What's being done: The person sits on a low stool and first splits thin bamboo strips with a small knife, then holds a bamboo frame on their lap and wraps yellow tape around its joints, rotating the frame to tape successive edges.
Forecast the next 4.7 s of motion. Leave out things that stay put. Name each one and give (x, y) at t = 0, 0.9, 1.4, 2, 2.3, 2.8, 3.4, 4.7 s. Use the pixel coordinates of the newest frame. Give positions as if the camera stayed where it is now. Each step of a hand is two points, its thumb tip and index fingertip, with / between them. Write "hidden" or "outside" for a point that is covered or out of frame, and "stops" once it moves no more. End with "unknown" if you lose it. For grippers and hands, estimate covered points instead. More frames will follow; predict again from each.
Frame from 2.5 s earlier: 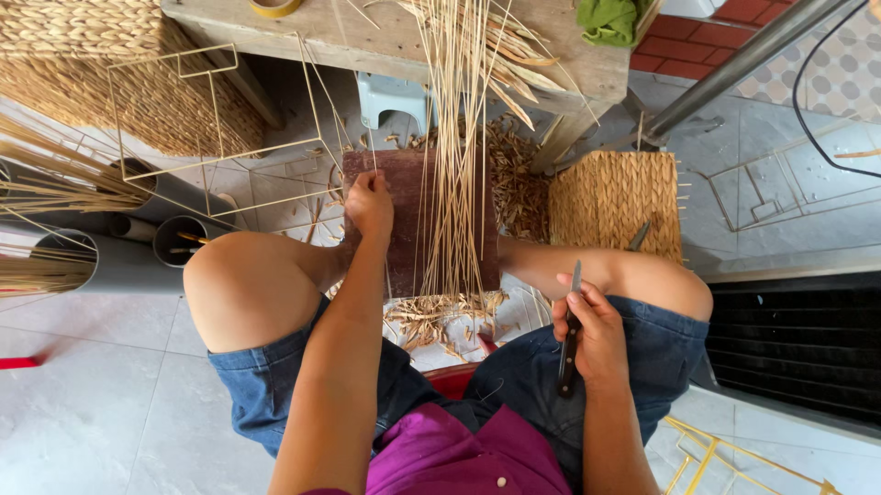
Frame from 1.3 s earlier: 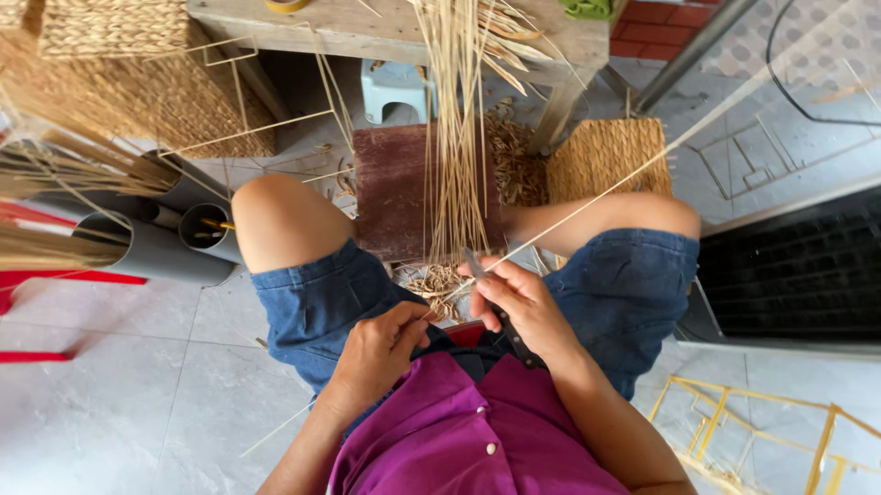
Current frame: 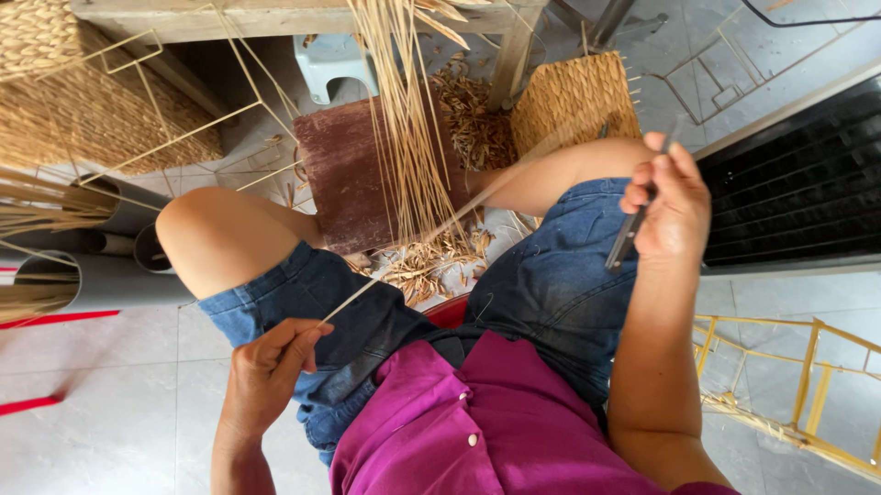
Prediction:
small black-handled knife: (641, 201) (514, 248) (609, 202) (571, 213) (458, 278) (543, 213) (591, 174) (525, 225)
long thin bamboo strip: (406, 254) (438, 249) (398, 286) (383, 266) (402, 274) (402, 273) (398, 280) (465, 221)
left hand: (315, 331)/(327, 327) (378, 307)/(384, 301) (336, 330)/(346, 327) (310, 336)/(323, 331) (334, 335)/(347, 328) (332, 339)/(346, 333) (343, 342)/(355, 337) (369, 320)/(382, 312)
right hand: (665, 156)/(658, 138) (501, 216)/(485, 206) (616, 165)/(606, 150) (574, 179)/(566, 142) (440, 264)/(419, 234) (551, 174)/(567, 129) (613, 129)/(638, 85) (517, 192)/(499, 180)

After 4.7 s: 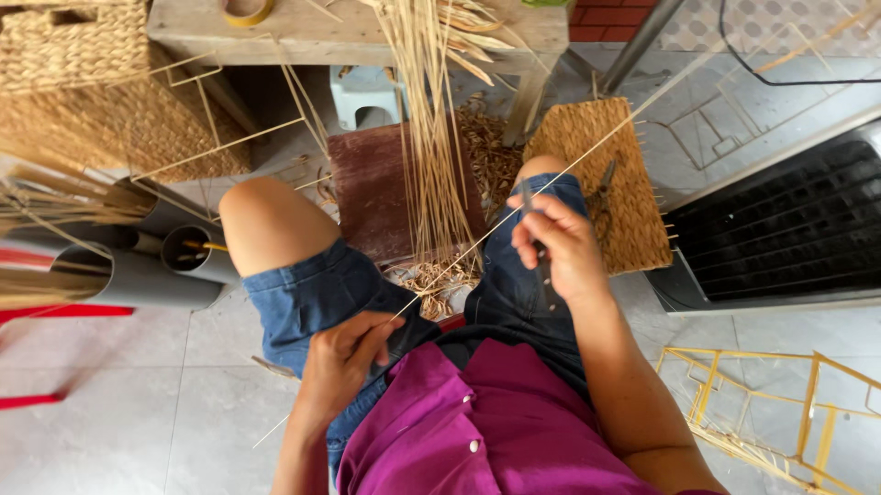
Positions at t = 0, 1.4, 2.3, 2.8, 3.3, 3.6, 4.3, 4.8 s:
small black-handled knife: (538, 247) (499, 267) (523, 273) (483, 292) (537, 246) (582, 226) (481, 285) (557, 239)
long thin bamboo strip: (482, 239) (500, 217) (494, 229) (490, 235) (440, 267) (410, 286) (448, 255) (425, 285)
left hand: (386, 327)/(397, 322) (394, 267)/(410, 239) (153, 145)/(185, 130) (432, 283)/(444, 281) (391, 301)/(400, 303) (370, 311)/(380, 314) (406, 298)/(419, 300) (381, 316)/(394, 320)
right hand: (532, 216)/(515, 205) (501, 236)/(488, 210) (509, 249)/(482, 231) (464, 268)/(440, 256) (530, 220)/(512, 207) (588, 197)/(577, 180) (460, 266)/(437, 254) (554, 212)/(540, 193)

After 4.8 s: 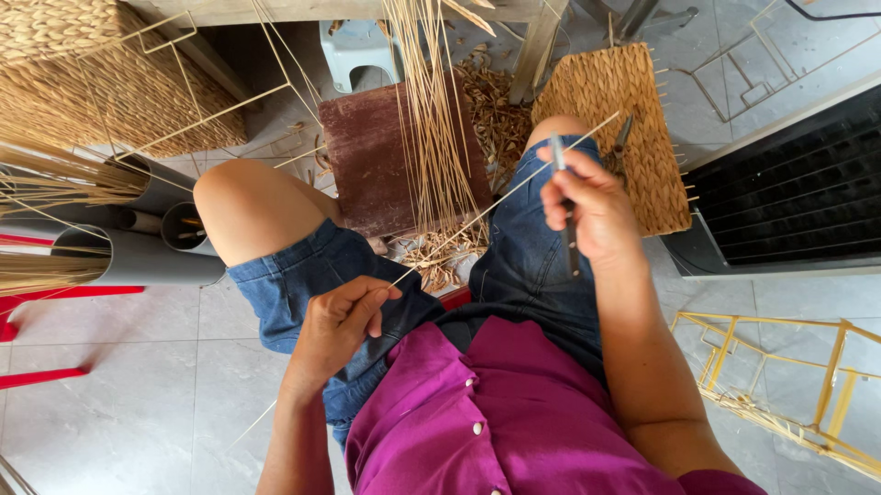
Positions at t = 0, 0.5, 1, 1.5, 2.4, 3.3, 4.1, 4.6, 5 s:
small black-handled knife: (566, 206) (510, 255) (642, 192) (628, 201) (622, 162) stops
long thin bamboo strip: (427, 258) (413, 247) (394, 227) (351, 169) hidden hidden hidden hidden hidden
bundle of thin bamboo strips: (428, 89) (428, 89) (428, 89) (428, 89) (420, 67) outside outside outside outside
left hand: (382, 291)/(396, 295) (392, 277)/(407, 276) (378, 262)/(397, 263) (353, 183)/(364, 180) (452, 111)/(391, 86) outside (389, 62)/(388, 56) (392, 28)/(396, 40) (351, 23)/(376, 54)
right hand: (563, 176)/(548, 156) (498, 223)/(476, 197) (646, 164)/(636, 148) (625, 183)/(621, 175) (556, 166)/(559, 148) (562, 153)/(562, 142) (565, 151)/(566, 140) (568, 149)/(568, 140) (572, 151)/(574, 139)

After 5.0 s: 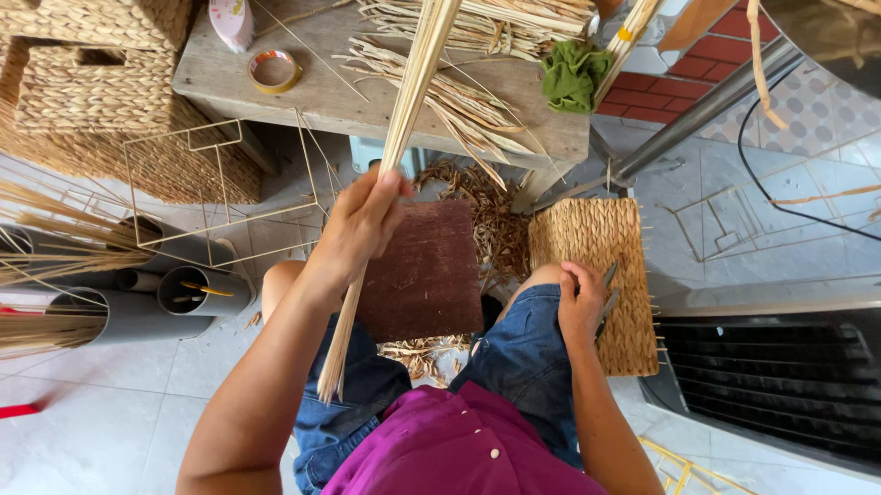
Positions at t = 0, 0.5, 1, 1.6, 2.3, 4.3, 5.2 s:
bundle of thin bamboo strips: (396, 144) (360, 160) (395, 164) (592, 250) (608, 256) (604, 278) (625, 243)
left hand: (388, 174)/(405, 196) (369, 175)/(392, 189) (425, 173)/(448, 180) (485, 244)/(488, 229) (389, 309)/(395, 301) (328, 252)/(329, 248) (401, 201)/(404, 197)
right hand: (563, 274)/(566, 263) (458, 297)/(457, 269) (530, 347)/(522, 334) (598, 383)/(590, 385) (598, 376)/(591, 380) (640, 452)/(641, 442) (501, 102)/(508, 86)

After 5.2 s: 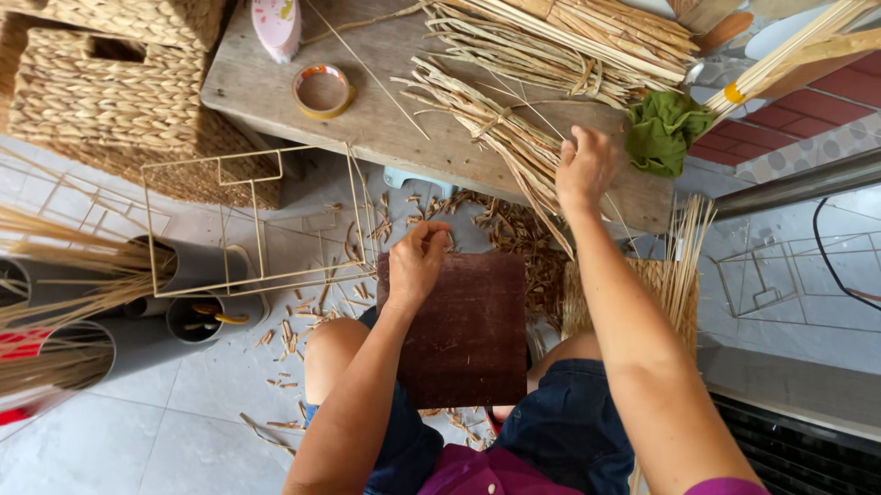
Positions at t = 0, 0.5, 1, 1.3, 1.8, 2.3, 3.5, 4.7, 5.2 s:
long flat bamboo strip: (557, 131) (566, 86) (401, 147) (367, 142) (347, 131) (358, 140) (528, 241) (504, 315) (507, 322)
thin bamboo strip: (365, 66) (365, 66) (365, 66) (370, 73) (359, 64) (378, 120) (539, 202) (528, 278) (524, 287)
left hand: (441, 232)/(445, 227) (454, 224)/(455, 217) (425, 208)/(440, 206) (406, 200)/(421, 198) (405, 198)/(419, 198) (398, 193)/(412, 194) (478, 310)/(496, 311) (445, 392)/(460, 400) (444, 396)/(459, 402)
right hand: (563, 132)/(574, 115) (565, 99)/(564, 100) (426, 121)/(426, 117) (424, 119)/(429, 118) (409, 111)/(417, 113) (452, 242)/(446, 234) (589, 172)/(587, 148) (587, 223)/(588, 184) (588, 250)/(580, 217)

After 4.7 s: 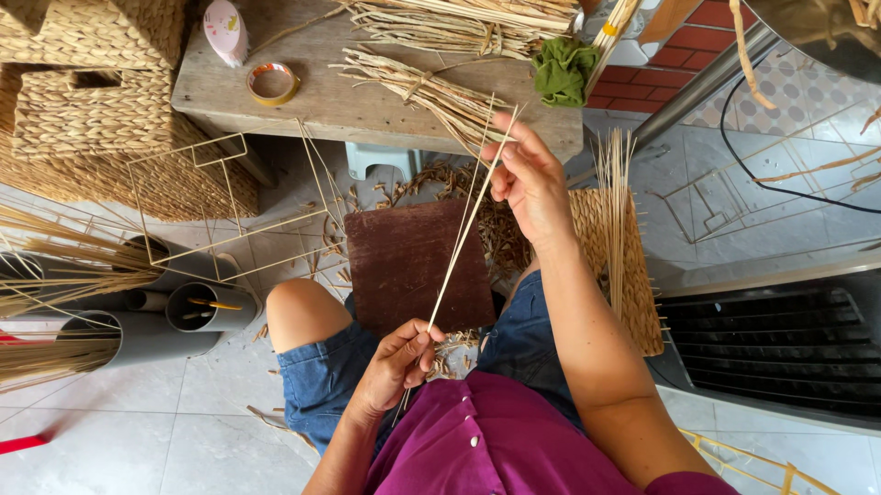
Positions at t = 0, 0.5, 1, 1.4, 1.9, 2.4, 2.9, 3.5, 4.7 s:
long flat bamboo strip: (458, 250) (461, 254) (468, 255) (476, 253) (465, 247) (464, 253) (451, 249) (446, 213) (401, 219)
thin bamboo strip: (467, 206) (466, 217) (466, 216) (469, 214) (462, 209) (470, 212) (452, 174) (477, 143) (299, 162)
left hand: (423, 333)/(437, 339) (422, 338)/(437, 341) (426, 316)/(444, 311) (426, 319)/(437, 312) (421, 316)/(432, 309) (423, 316)/(432, 309) (436, 269)/(451, 260) (464, 208)/(479, 199) (348, 156)/(369, 167)
right hand: (505, 150)/(500, 119) (508, 169)/(496, 144) (528, 172)/(517, 153) (557, 169)/(539, 158) (564, 184)/(531, 151) (532, 171)/(524, 165) (478, 213)/(472, 213) (461, 221)/(462, 212) (451, 268)/(455, 268)

